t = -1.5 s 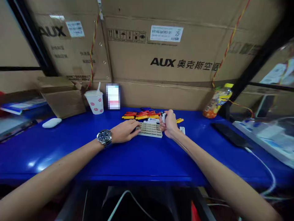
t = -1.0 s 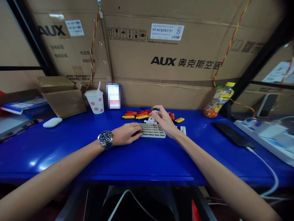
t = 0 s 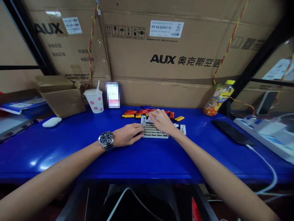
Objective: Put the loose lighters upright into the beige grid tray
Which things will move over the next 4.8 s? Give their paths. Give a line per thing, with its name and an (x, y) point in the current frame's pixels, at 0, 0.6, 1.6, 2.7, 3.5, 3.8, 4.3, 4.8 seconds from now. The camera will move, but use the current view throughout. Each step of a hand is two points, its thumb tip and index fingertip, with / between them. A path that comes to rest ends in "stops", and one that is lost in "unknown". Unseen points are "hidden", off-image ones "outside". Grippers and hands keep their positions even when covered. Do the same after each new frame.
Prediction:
white lighter: hidden (152, 120) (162, 115) (146, 120) (142, 121) stops
white lighter: (152, 119) (152, 119) (152, 119) (152, 119) (152, 119) (152, 119) (154, 114) (163, 110)
right hand: (150, 115)/(146, 114) (149, 121)/(148, 122) (162, 104)/(161, 117) (148, 115)/(149, 119) (144, 120)/(145, 118) (157, 114)/(156, 117) (155, 114)/(155, 114) (158, 109)/(160, 110)

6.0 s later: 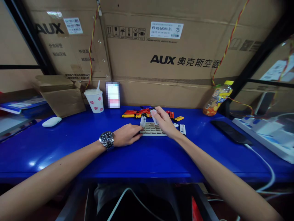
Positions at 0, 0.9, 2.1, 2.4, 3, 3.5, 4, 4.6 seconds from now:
white lighter: (154, 117) (145, 122) (141, 122) (141, 122) (141, 122) (141, 122) (141, 122) hidden
white lighter: (175, 125) (175, 125) (163, 113) (165, 108) (167, 113) (160, 113) (144, 123) (141, 124)
left hand: (142, 134)/(142, 134) (142, 135)/(141, 135) (141, 133)/(140, 132) (141, 134)/(140, 131) (141, 134)/(141, 131) (141, 133)/(140, 130) (141, 135)/(135, 136) (141, 135)/(136, 136)
right hand: (151, 111)/(152, 114) (146, 121)/(146, 115) (159, 114)/(161, 114) (161, 107)/(163, 110) (168, 103)/(169, 115) (157, 109)/(159, 113) (144, 123)/(147, 124) (170, 121)/(162, 119)

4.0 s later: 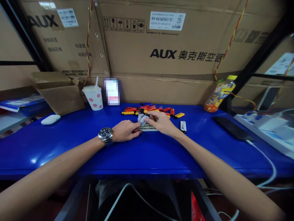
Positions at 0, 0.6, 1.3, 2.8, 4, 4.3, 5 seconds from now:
white lighter: (183, 126) (183, 126) (166, 116) (161, 110) (142, 123) stops
yellow lighter: hidden (162, 115) (162, 115) (162, 115) (162, 115) (162, 115) (165, 107)
left hand: (141, 132)/(135, 133) (141, 132)/(136, 133) (141, 130)/(140, 131) (141, 130)/(139, 128) (142, 131)/(135, 134) stops
right hand: (144, 119)/(146, 121) (170, 117)/(163, 116) (166, 120)/(165, 116) (157, 104)/(159, 109) (160, 110)/(158, 112) (161, 116)/(160, 113) (166, 100)/(165, 103)

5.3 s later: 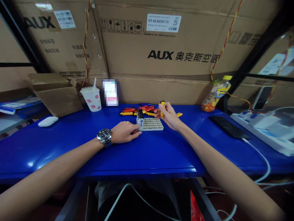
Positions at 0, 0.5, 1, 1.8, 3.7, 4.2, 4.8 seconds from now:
yellow lighter: (163, 109) (166, 111) (167, 109) (149, 114) (146, 114) stops
yellow lighter: hidden hidden hidden hidden (164, 102) (166, 108) (166, 108)
right hand: (158, 104)/(161, 107) (167, 99)/(165, 112) (168, 102)/(165, 111) (149, 110)/(148, 110) (160, 100)/(163, 103) (165, 97)/(165, 109) (168, 98)/(165, 109)

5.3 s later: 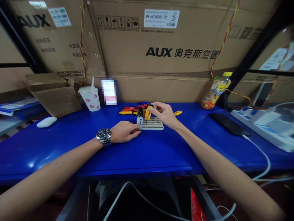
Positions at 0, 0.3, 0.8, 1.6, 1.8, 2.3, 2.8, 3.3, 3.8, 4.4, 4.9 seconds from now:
yellow lighter: (178, 113) (178, 113) (174, 112) (168, 111) (160, 111) (158, 108) (165, 109) (165, 107) (160, 110) (148, 117) (146, 117)
right hand: (149, 108)/(149, 109) (146, 113)/(146, 111) (161, 107)/(157, 104) (168, 110)/(164, 110) (160, 113)/(150, 109) (154, 108)/(153, 100) (161, 99)/(167, 109) (158, 102)/(165, 110) (159, 99)/(160, 113) (148, 112)/(150, 113) (147, 114)/(148, 111)

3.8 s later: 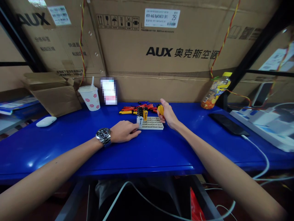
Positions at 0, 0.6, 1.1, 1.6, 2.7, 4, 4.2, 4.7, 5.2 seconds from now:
beige grid tray: (150, 123) (150, 123) (150, 123) (149, 123) (146, 118) stops
yellow lighter: (160, 110) (148, 116) (146, 116) (144, 112) (144, 112) (144, 112) (144, 112) (144, 112) hidden
yellow lighter: (126, 112) (126, 112) (126, 112) (126, 113) (118, 107) (124, 111) (129, 113) (144, 108) (143, 113)
left hand: (140, 132)/(134, 134) (140, 132)/(134, 134) (138, 127)/(131, 130) (124, 116)/(122, 114) (120, 96)/(119, 101) (133, 112)/(127, 116) (136, 117)/(129, 119) (134, 113)/(133, 111) (128, 118)/(134, 110)
right hand: (159, 99)/(160, 113) (148, 111)/(150, 112) (147, 114)/(148, 111) (149, 126)/(151, 118) (146, 120)/(145, 115) (146, 120)/(145, 116) (144, 117)/(146, 116) (148, 107)/(150, 109) (145, 113)/(145, 108)

